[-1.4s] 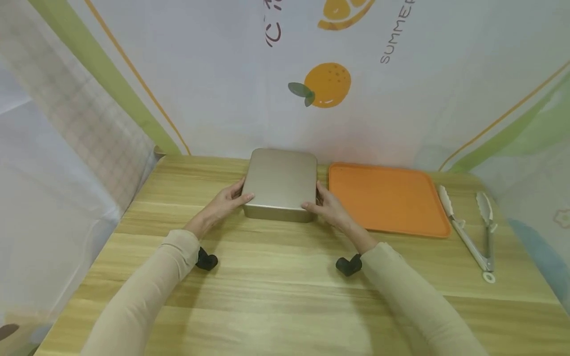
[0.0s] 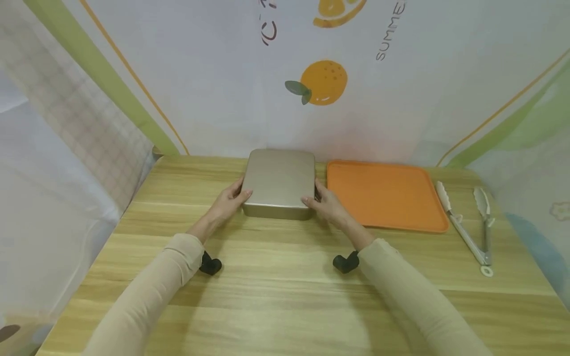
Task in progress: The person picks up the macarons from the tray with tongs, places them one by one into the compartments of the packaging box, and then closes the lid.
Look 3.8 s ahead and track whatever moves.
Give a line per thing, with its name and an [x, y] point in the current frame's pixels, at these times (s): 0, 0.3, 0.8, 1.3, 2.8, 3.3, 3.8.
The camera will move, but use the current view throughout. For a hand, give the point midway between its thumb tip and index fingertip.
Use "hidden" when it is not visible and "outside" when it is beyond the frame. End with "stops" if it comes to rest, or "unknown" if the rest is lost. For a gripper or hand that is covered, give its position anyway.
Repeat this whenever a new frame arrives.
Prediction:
left hand: [242, 182] [242, 181] [242, 163] [245, 163] [247, 159] [248, 157] unknown
right hand: [306, 187] [307, 182] [310, 164] stops

